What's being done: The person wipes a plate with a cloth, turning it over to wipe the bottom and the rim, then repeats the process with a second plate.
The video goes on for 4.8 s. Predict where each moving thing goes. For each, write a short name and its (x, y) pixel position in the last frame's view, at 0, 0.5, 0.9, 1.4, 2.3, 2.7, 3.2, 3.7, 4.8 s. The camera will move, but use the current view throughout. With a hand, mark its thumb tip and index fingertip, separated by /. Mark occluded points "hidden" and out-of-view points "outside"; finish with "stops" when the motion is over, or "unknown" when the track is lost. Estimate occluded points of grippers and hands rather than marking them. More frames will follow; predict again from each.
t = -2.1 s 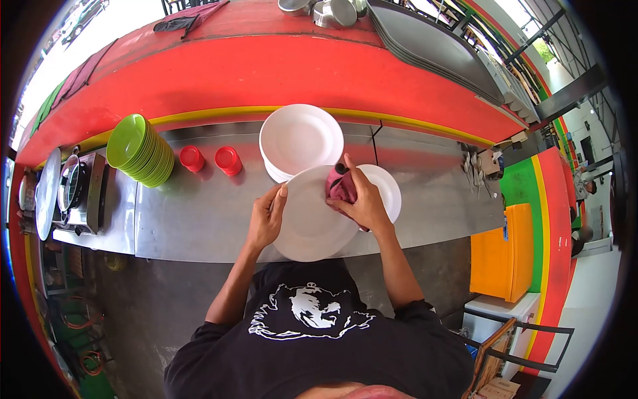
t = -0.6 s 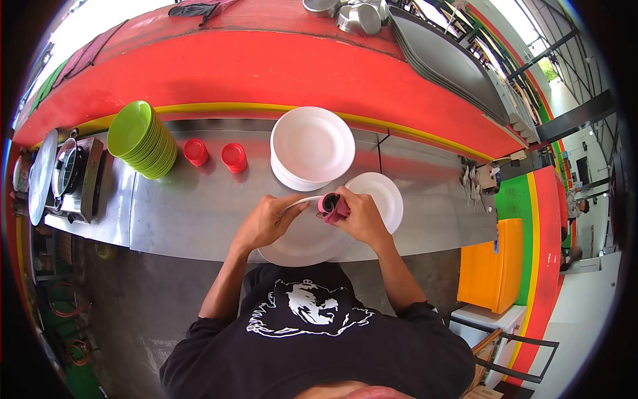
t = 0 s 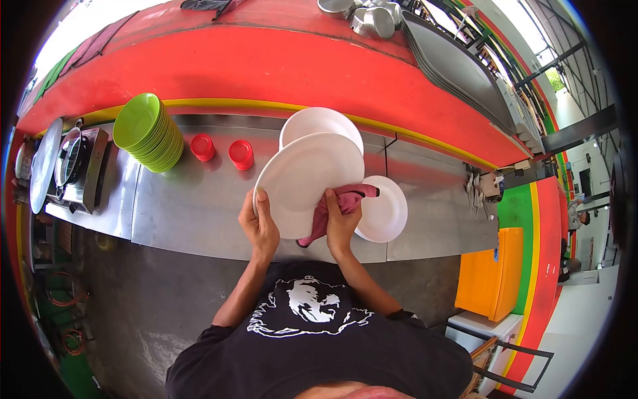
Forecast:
white plate: (308, 186) (306, 223) (311, 211) (336, 185) (392, 201) (368, 210) (387, 227) (392, 208) (395, 219)
pink cloth with black trim: (337, 206) (347, 208) (352, 203) (366, 207) (371, 206) (399, 189) (438, 200) (425, 193) (395, 210)
left hand: (261, 191)/(270, 196) (285, 202)/(285, 200) (280, 198)/(282, 200) (295, 188)/(297, 183) (357, 196)/(360, 195) (334, 197)/(335, 202) (334, 201)/(348, 200) (362, 215)/(348, 230) (378, 203)/(363, 223)
right hand: (330, 191)/(338, 190) (327, 205)/(344, 198) (334, 199)/(344, 197) (354, 198)/(362, 197) (356, 209)/(387, 176) (408, 160)/(405, 157) (447, 198)/(429, 201) (430, 181)/(420, 175) (393, 211)/(406, 189)

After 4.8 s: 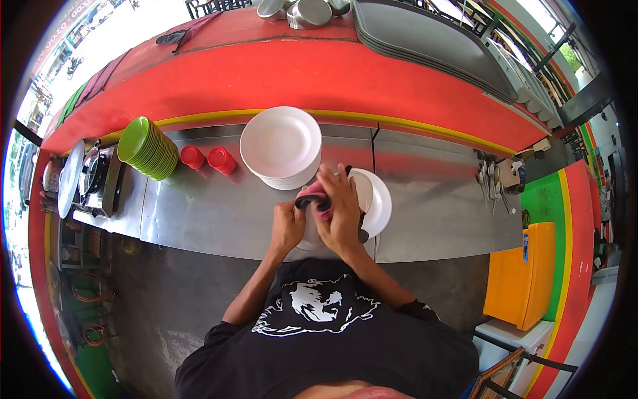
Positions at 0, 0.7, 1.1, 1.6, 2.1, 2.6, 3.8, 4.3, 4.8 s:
white plate: (334, 209) (326, 202) (325, 230) (330, 188) (322, 223) (320, 180) (326, 209) (349, 240) (347, 226)
pink cloth with black trim: (319, 197) (371, 207) (328, 207) (363, 212) (343, 199) (350, 214) (361, 205) (375, 250) (390, 242)
left hand: (304, 191)/(300, 214) (276, 183)/(291, 203) (319, 202)/(313, 206) (275, 190)/(293, 201) (312, 194)/(302, 209) (265, 190)/(282, 204) (284, 194)/(291, 212) (302, 218)/(310, 225) (317, 211)/(317, 195)
right hand: (321, 199)/(327, 171) (375, 184)/(368, 182) (329, 208)/(329, 184) (381, 190)/(374, 185) (337, 200)/(344, 178) (367, 189)/(364, 184) (362, 185)/(361, 178) (402, 228)/(379, 223) (386, 236)/(388, 236)

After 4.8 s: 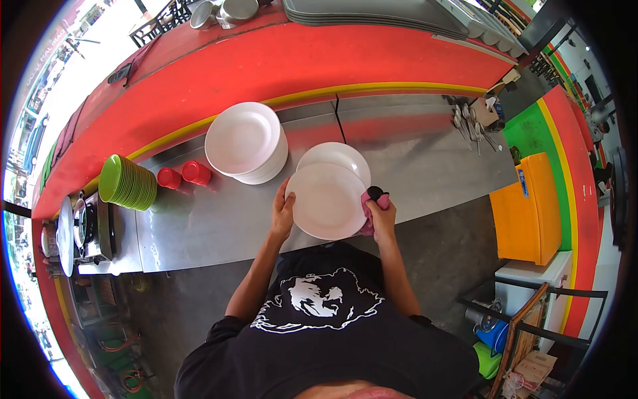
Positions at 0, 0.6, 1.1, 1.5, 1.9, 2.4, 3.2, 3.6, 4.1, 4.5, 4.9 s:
white plate: (327, 200) (332, 188) (331, 178) stops
white plate: (242, 139) (242, 139) (242, 139) (242, 139) (242, 139) (242, 139) (240, 135) (240, 142) (229, 157) (239, 199) (261, 207)
pink cloth with black trim: (374, 205) (369, 190) (368, 183) (378, 198) (339, 188) (289, 167) (276, 140) (277, 143) (273, 167) (291, 156) (259, 225)
left hand: (293, 194)/(290, 178) (301, 181)/(297, 168) (302, 175)/(295, 163) (285, 181)/(286, 174) (224, 188)/(225, 178) (199, 187)/(207, 176) (196, 144)/(201, 138) (201, 153)/(199, 144) (187, 173)/(176, 158) (192, 203)/(205, 192) (214, 219)/(225, 210)
right hand: (368, 200)/(370, 199) (364, 187)/(372, 181) (362, 176)/(371, 170) (386, 179)/(389, 184) (370, 163)/(352, 160) (291, 152)/(292, 144) (263, 131)/(268, 127) (265, 137)/(269, 131) (269, 151)/(268, 153) (302, 146)/(292, 138) (263, 264)/(245, 242)

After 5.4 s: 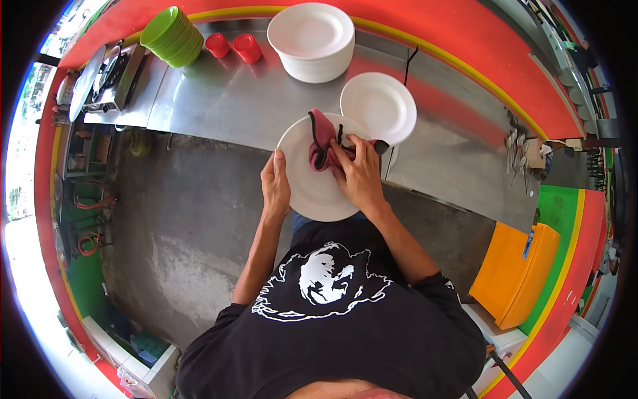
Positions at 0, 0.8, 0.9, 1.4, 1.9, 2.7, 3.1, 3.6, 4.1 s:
white plate: (325, 168) (340, 178) (350, 182) (352, 175) (366, 184) (359, 160) (347, 137) (319, 105) (309, 129)
pink cloth with black trim: (331, 145) (342, 185) (334, 186) (369, 176) (376, 160) (341, 180) (369, 156) (335, 113) (322, 109)
left hand: (279, 150)/(294, 146) (300, 168)/(313, 163) (311, 165)/(324, 166) (315, 157)/(326, 154) (338, 162)/(344, 162) (315, 151)/(328, 147) (293, 120)/(312, 117) (265, 85)/(282, 91) (298, 81)/(303, 88)
right hand: (335, 167)/(334, 144) (345, 207)/(345, 190) (336, 214)/(334, 195) (363, 193)/(368, 181) (367, 163)/(375, 156) (346, 222)/(347, 196) (385, 166)/(415, 150) (332, 112)/(368, 104) (326, 116)/(352, 65)

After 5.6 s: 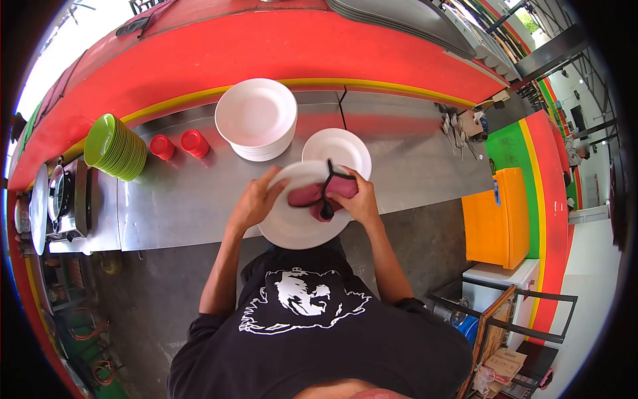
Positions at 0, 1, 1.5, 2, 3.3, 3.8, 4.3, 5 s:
white plate: (306, 204) (310, 219) (307, 212) (303, 187) (306, 188) (305, 201) (297, 183) (294, 198)
pink cloth with black trim: (325, 193) (318, 203) (320, 196) (335, 168) (359, 162) (311, 157) (345, 175) (331, 172)
left hand: (285, 182)/(286, 176) (304, 196)/(306, 187) (291, 186)/(293, 184) (268, 161)/(276, 162) (260, 182)/(268, 208) (275, 176)/(276, 201) (245, 171)/(269, 177) (250, 178)/(259, 208)
right hand: (328, 196)/(339, 169) (326, 202)/(325, 174) (327, 196)/(332, 173) (343, 169)/(352, 151) (352, 168)/(347, 163) (308, 187)/(308, 163) (339, 194)/(343, 178) (326, 193)/(329, 179)

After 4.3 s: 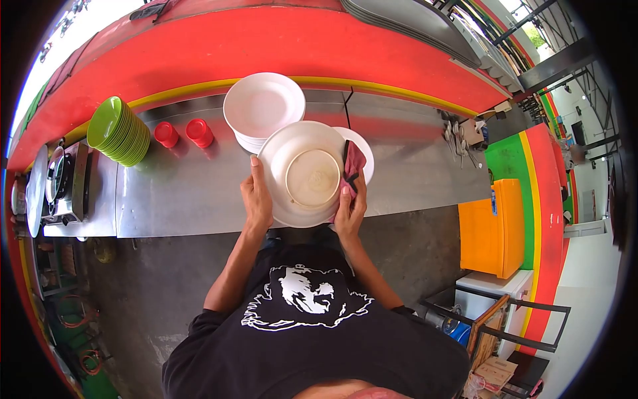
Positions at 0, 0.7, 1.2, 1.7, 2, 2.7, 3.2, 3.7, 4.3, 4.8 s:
white plate: (304, 175) (301, 189) (300, 193) (285, 171) (283, 189) (293, 189) (284, 203) (279, 165) (283, 186) (276, 177)
pink cloth with black trim: (352, 170) (339, 165) (313, 158) (322, 172) (308, 151) (343, 162) (303, 155) (267, 186) (314, 148) (327, 172)
left hand: (253, 159)/(276, 167) (258, 166)/(264, 197) (261, 167)/(264, 197) (236, 163)/(258, 173) (252, 160)/(252, 192) (247, 172)/(268, 191) (248, 167)/(256, 184) (222, 170)/(249, 170) (228, 174)/(251, 178) (221, 178)/(245, 178)
right hand: (345, 188)/(349, 173) (333, 186)/(336, 173) (310, 183)/(313, 168) (306, 203)/(314, 178) (299, 179)/(298, 154) (336, 151)/(331, 150) (306, 170)/(308, 155) (267, 231)/(257, 198) (315, 165)/(319, 139) (324, 174)/(330, 155)

